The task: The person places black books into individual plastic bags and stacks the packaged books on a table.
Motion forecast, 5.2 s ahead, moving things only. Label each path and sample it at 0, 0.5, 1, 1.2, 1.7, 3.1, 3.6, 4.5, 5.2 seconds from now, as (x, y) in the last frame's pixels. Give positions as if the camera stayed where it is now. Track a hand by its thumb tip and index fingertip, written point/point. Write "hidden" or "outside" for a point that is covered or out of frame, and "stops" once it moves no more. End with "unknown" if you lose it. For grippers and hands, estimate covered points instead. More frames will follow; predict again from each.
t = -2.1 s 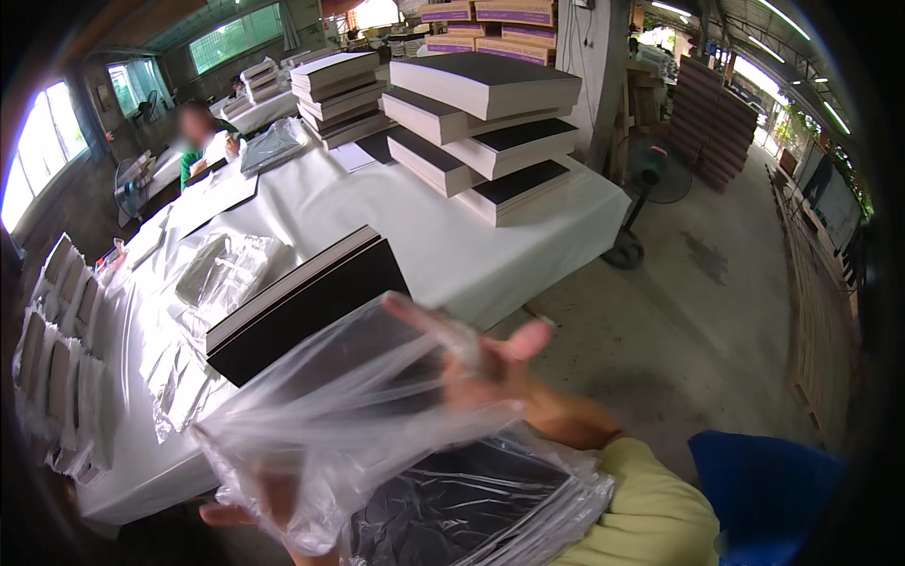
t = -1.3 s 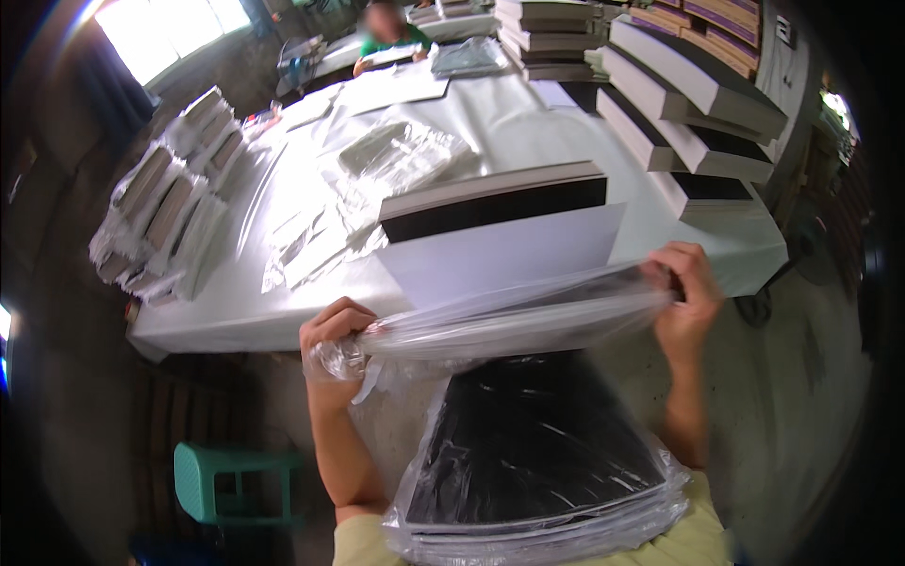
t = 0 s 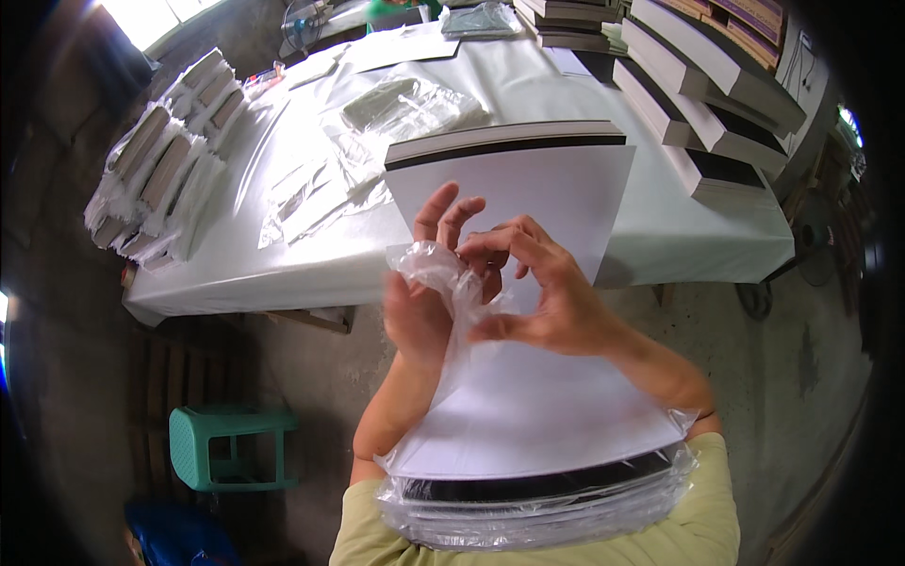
clear plastic bag: (460, 311) (506, 283) (533, 296) (535, 297) (538, 291) (552, 326) (614, 302) (520, 294) (538, 327)
black and white board: (512, 226) (512, 226) (512, 226) (512, 226) (512, 226) (512, 226) (512, 226) (512, 226) (533, 327)
left hand: (372, 276)/(449, 193) (472, 255)/(468, 220) (531, 274)/(521, 264) (532, 274)/(525, 264) (547, 277)/(530, 247) (403, 376)/(437, 366) (454, 350)/(485, 294) (427, 318)/(426, 241) (434, 326)/(435, 316)
right hand: (484, 321)/(479, 259) (551, 231)/(551, 196) (563, 238)/(568, 191) (562, 239)/(573, 191) (553, 250)/(553, 246) (712, 177)/(697, 184) (671, 287)/(636, 276) (656, 276)/(648, 218) (652, 305)/(636, 261)

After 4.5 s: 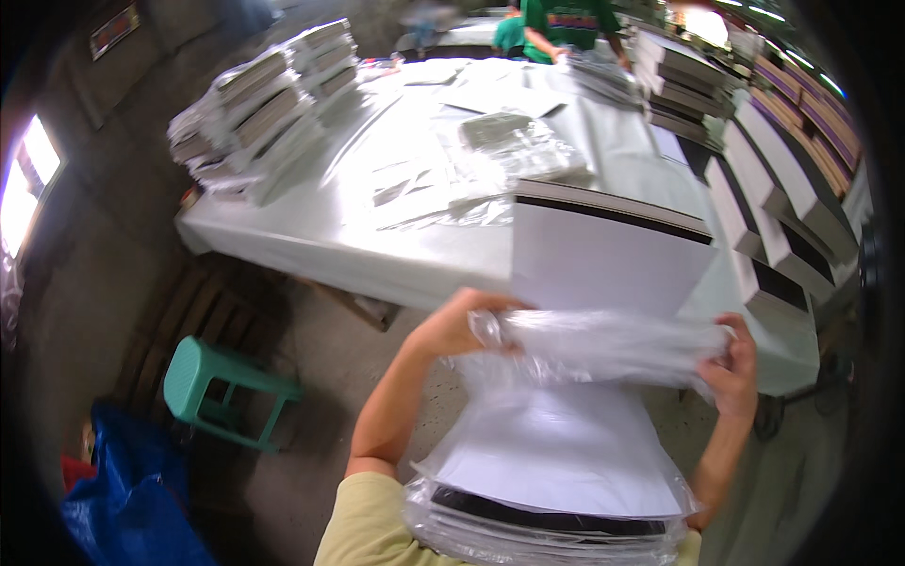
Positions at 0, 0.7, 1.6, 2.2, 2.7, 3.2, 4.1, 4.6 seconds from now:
clear plastic bag: (601, 347) (631, 376) (606, 456) stops
black and white board: (601, 290) (602, 379) (607, 454) stops
clear plastic bag: hidden hidden (471, 361) (580, 354) (606, 335) (599, 352) (624, 361) (554, 360)
left hand: (510, 340)/(535, 273) (511, 350)/(512, 342) (496, 338)/(521, 297) (609, 323)/(603, 311) (610, 314)/(612, 315) (637, 328)/(634, 276) (612, 383)/(638, 346) (419, 333)/(482, 309)
right hand: (707, 367)/(716, 316) (698, 390)/(695, 350) (656, 390)/(655, 373) (640, 320)/(642, 323) (640, 329)/(648, 269) (642, 305)/(649, 286) (688, 300)/(675, 324) (707, 338)/(676, 334)

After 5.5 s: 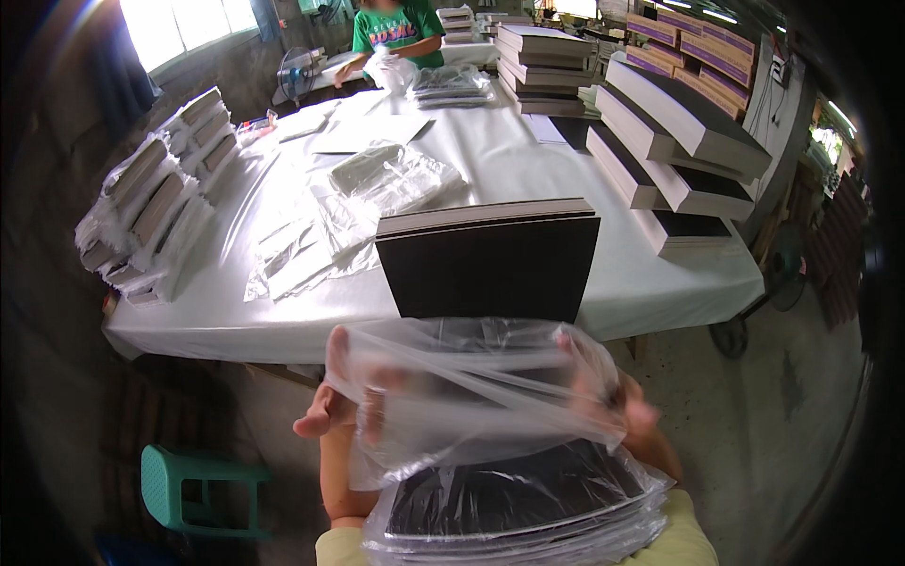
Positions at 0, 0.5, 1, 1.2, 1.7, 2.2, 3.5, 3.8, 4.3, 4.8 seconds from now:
clear plastic bag: (474, 393) (446, 323) (396, 329) (442, 331) (510, 391) (505, 442) stops
black and white board: (489, 286) (489, 286) (480, 323) (490, 346) (511, 392) (505, 439) stops
bunch of clear plastic bags: (300, 252) (300, 252) (300, 252) (300, 252) (300, 252) (300, 252) (290, 255) (290, 205) (338, 202) (507, 371)
left hand: (345, 418)/(374, 364) (377, 300)/(370, 237) (365, 334)/(382, 293) (371, 337)/(377, 338) (420, 380)/(421, 378) (370, 362)/(370, 362) (294, 263)/(298, 267) (248, 170)/(255, 171) (231, 344)/(217, 271) (495, 311)/(492, 300)
right hand: (616, 420)/(576, 352) (590, 292)/(596, 250) (614, 267)/(620, 257) (622, 297)/(630, 281) (580, 367)/(572, 363) (570, 371)/(571, 368) (533, 335)/(526, 323) (543, 328)/(533, 313) (541, 331)/(528, 300) (464, 375)/(492, 267)

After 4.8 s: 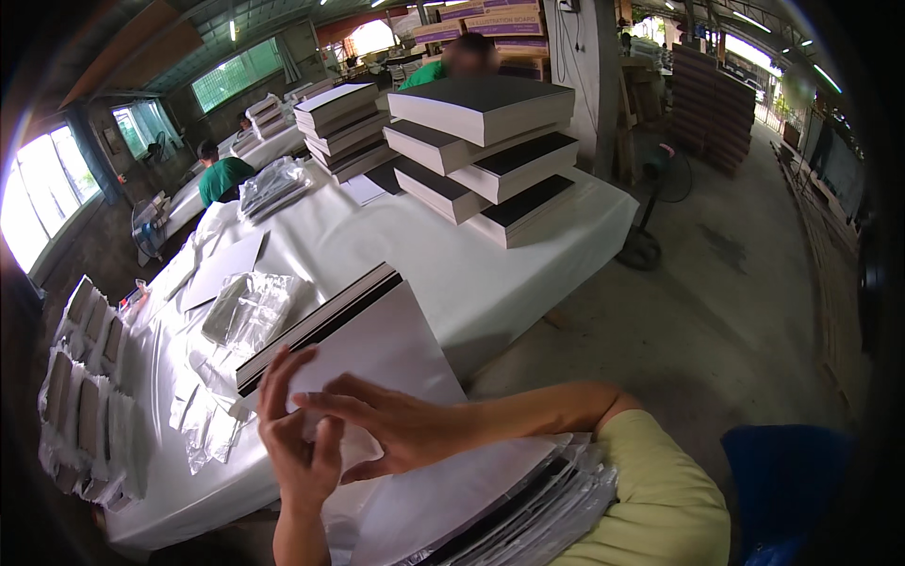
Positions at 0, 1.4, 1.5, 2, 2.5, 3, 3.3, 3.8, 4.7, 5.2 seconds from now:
bunch of clear plastic bags: (339, 474) (338, 431) (334, 431) (334, 453) (235, 494) (280, 506) (291, 487) (293, 445) (343, 472) (339, 465)
left hand: (335, 417)/(335, 405) (321, 396)/(332, 397) (314, 394)/(323, 403) (293, 397)/(320, 384) (199, 455)/(197, 460) (233, 440)/(259, 433) (252, 430)/(248, 420) (305, 443)/(227, 384) (355, 430)/(348, 426) (346, 429)/(328, 407)
right hand: (348, 473)/(300, 393) (350, 369)/(351, 362) (344, 366)/(349, 354) (335, 402)/(335, 391) (331, 424)/(320, 412) (339, 508)/(291, 434) (343, 499)/(316, 377) (304, 387)/(299, 321) (332, 413)/(297, 382) (330, 420)/(312, 388)

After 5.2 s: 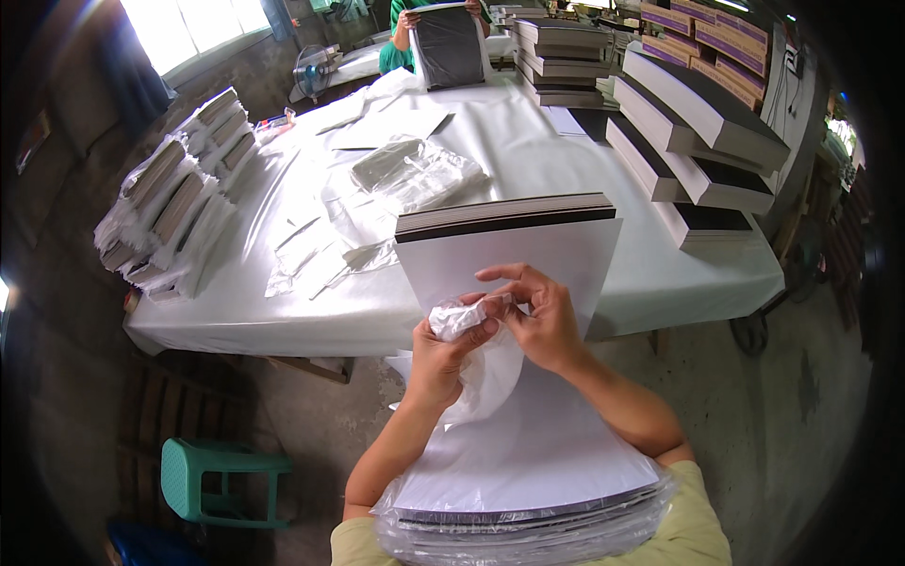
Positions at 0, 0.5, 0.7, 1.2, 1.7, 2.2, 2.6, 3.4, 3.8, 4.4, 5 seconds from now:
black and white board: (506, 280) (506, 280) (506, 280) (506, 280) (506, 280) (506, 280) (506, 280) (506, 280) (506, 280) (541, 341) (522, 443)
bunch of clear plastic bags: (474, 357) (469, 361) (457, 370) (370, 379) (423, 374) (495, 370) (333, 443) (388, 419) (416, 358) (396, 391) (431, 378)
clear plastic bag: hidden (497, 343) (493, 322) (485, 334) (512, 358) (560, 338) (458, 378) (482, 364) (506, 289) (541, 342) (526, 446)
left hand: (490, 325)/(479, 295) (438, 290)/(457, 312) (420, 288)/(439, 321) (355, 347)/(325, 338) (522, 327)/(514, 306) (489, 398)/(504, 345) (382, 419)/(431, 376) (372, 380)/(384, 321) (379, 297)/(378, 247) (421, 351)/(428, 332) (440, 376)/(439, 374)
right hand: (484, 308)/(485, 268) (494, 316)/(510, 239) (517, 291)/(533, 232) (567, 275)/(570, 259) (529, 288)/(536, 302) (606, 231)/(600, 267) (674, 341)/(634, 326) (651, 382)/(610, 293) (615, 275)/(612, 229) (645, 321)/(627, 281) (586, 365)/(588, 359)

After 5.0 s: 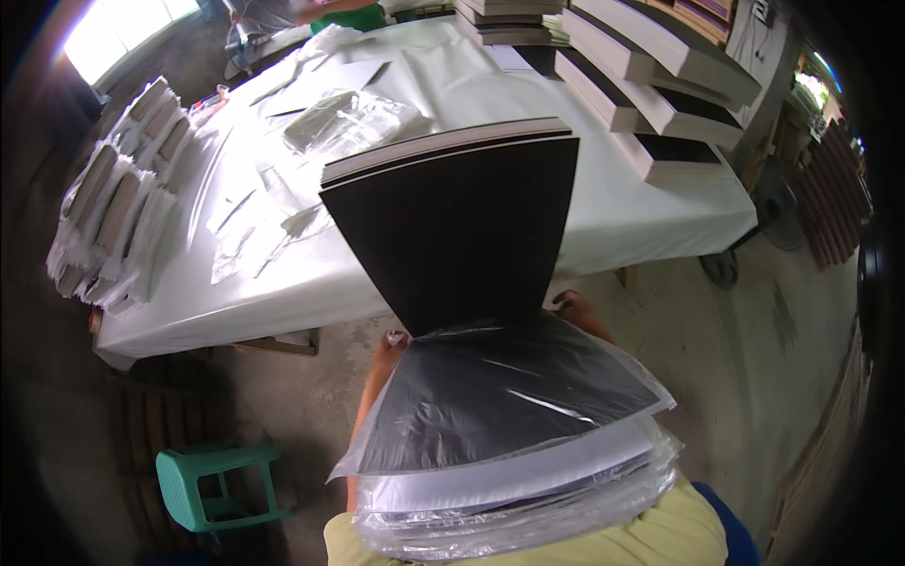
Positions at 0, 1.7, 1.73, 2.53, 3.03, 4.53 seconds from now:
black and white board: (498, 396) (505, 414) stops
bunch of clear plastic bags: (394, 340) (419, 316) (419, 316) (430, 315) (446, 321) (422, 333)
clear plastic bag: (502, 399) (505, 417) stops
left hand: (403, 336)/(403, 334) (434, 257)/(429, 249) (435, 258)/(431, 251) (448, 273)/(439, 261) (440, 288)/(414, 238) (348, 321)/(368, 291)
right hand: (555, 308)/(555, 302) (453, 225)/(441, 181) (456, 225)/(440, 181) (456, 236)/(455, 243) (475, 221)/(469, 249) (548, 380)/(512, 363)

